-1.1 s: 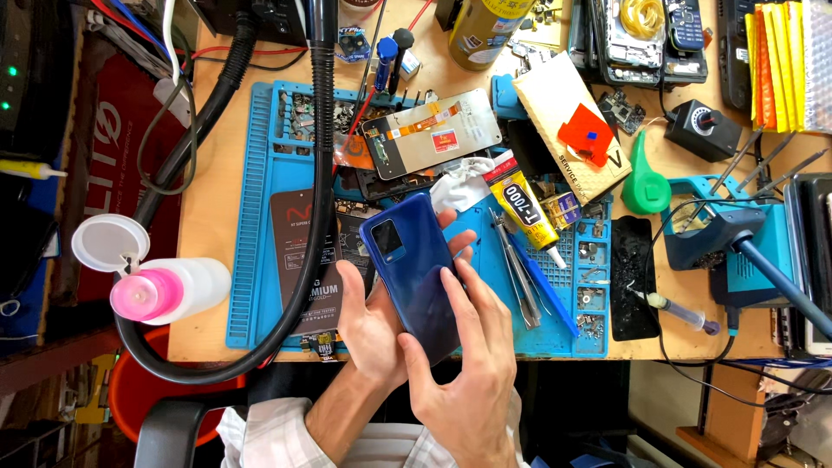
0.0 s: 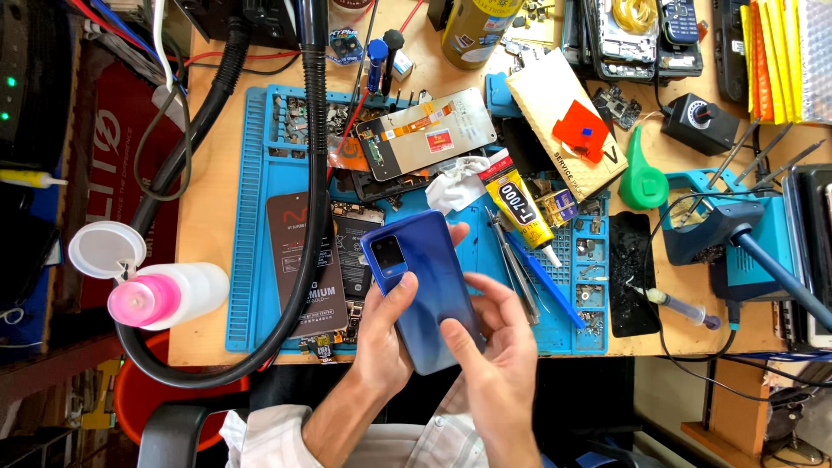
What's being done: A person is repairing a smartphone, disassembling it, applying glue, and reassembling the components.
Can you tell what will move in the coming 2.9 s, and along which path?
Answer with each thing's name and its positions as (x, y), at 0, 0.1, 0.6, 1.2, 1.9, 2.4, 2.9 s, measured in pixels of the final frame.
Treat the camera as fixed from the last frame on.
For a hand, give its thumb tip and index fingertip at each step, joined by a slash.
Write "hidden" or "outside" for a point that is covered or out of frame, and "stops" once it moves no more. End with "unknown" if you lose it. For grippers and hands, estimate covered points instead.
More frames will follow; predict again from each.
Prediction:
blue smartphone: (424, 291) (432, 293) (466, 297) (448, 310) (405, 293) (421, 295) (447, 316)
left hand: (409, 274)/(447, 235) (425, 277)/(444, 246) (397, 268)/(412, 275) (406, 278)/(400, 289) (349, 276)/(346, 294) (363, 283)/(377, 282) (400, 301)/(410, 238)
right hand: (443, 318)/(466, 277) (455, 314)/(478, 278) (492, 318)/(525, 275) (495, 309)/(523, 264) (586, 275)/(536, 275) (477, 297)/(489, 273) (489, 371)/(511, 374)

